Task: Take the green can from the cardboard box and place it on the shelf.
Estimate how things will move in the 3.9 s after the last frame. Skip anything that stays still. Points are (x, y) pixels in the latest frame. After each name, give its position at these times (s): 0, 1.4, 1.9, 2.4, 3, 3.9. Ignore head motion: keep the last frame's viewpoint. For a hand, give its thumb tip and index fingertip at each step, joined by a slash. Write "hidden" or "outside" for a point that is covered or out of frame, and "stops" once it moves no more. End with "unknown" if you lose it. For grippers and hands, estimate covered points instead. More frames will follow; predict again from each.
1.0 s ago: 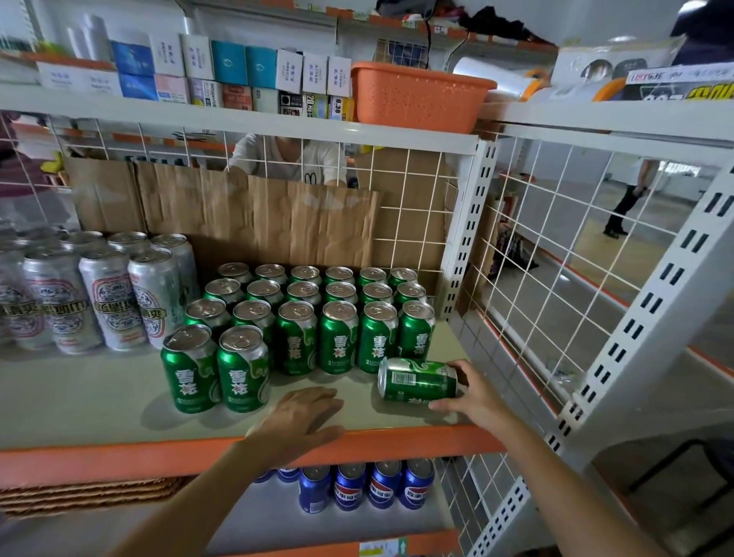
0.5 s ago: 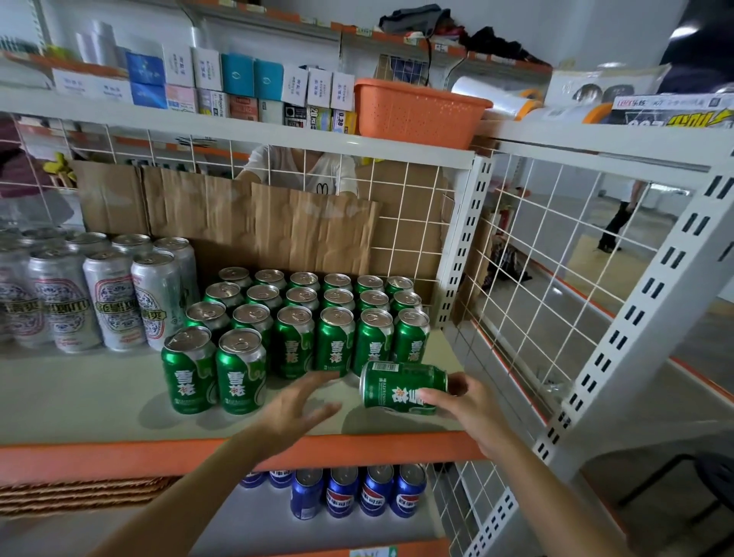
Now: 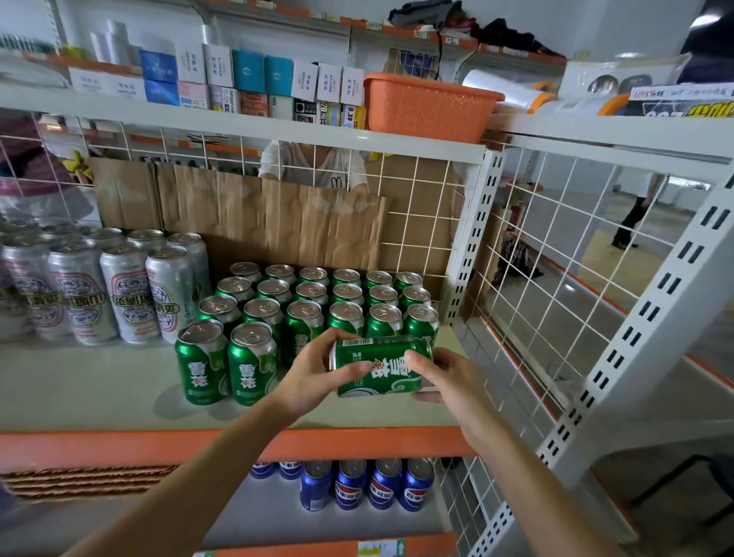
green beer can: (381, 365) (397, 347) (384, 343) (377, 357) (321, 374) (299, 365)
left hand: (376, 367)/(364, 341) (413, 387)/(393, 346) (409, 384)/(374, 340) (347, 413)/(339, 362) (283, 463)/(288, 426) (272, 474)/(281, 421)
right hand: (398, 357)/(402, 359) (414, 345)/(403, 317) (378, 362)/(391, 322) (369, 376)/(387, 337) (309, 398)/(334, 352) (286, 383)/(314, 344)

